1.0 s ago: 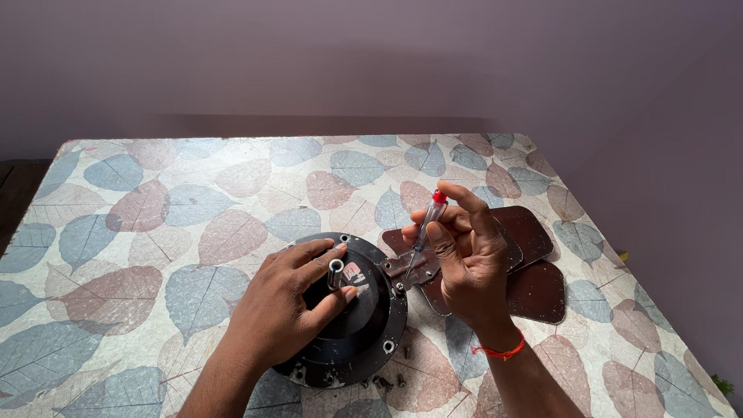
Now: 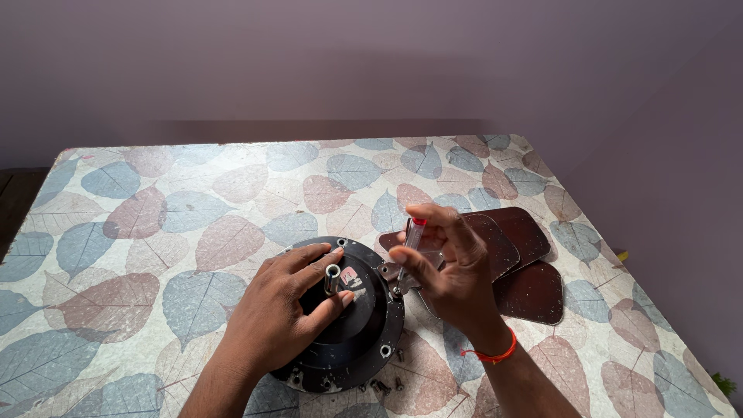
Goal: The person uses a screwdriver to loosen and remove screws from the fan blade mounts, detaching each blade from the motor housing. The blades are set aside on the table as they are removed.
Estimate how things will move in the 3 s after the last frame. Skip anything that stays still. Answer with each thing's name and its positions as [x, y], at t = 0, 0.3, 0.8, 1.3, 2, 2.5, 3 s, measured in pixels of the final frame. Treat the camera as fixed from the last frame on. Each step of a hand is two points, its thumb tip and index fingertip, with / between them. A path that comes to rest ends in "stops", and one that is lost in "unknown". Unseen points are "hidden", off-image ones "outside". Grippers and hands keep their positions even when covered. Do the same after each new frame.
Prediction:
left hand: [350, 299]/[339, 252] [349, 299]/[340, 253] [350, 300]/[342, 252] [350, 300]/[354, 267] stops
right hand: [397, 252]/[404, 210] [406, 248]/[405, 209] [398, 240]/[408, 193] [396, 241]/[403, 189] [394, 243]/[420, 198] [396, 244]/[434, 200] [392, 245]/[427, 209]

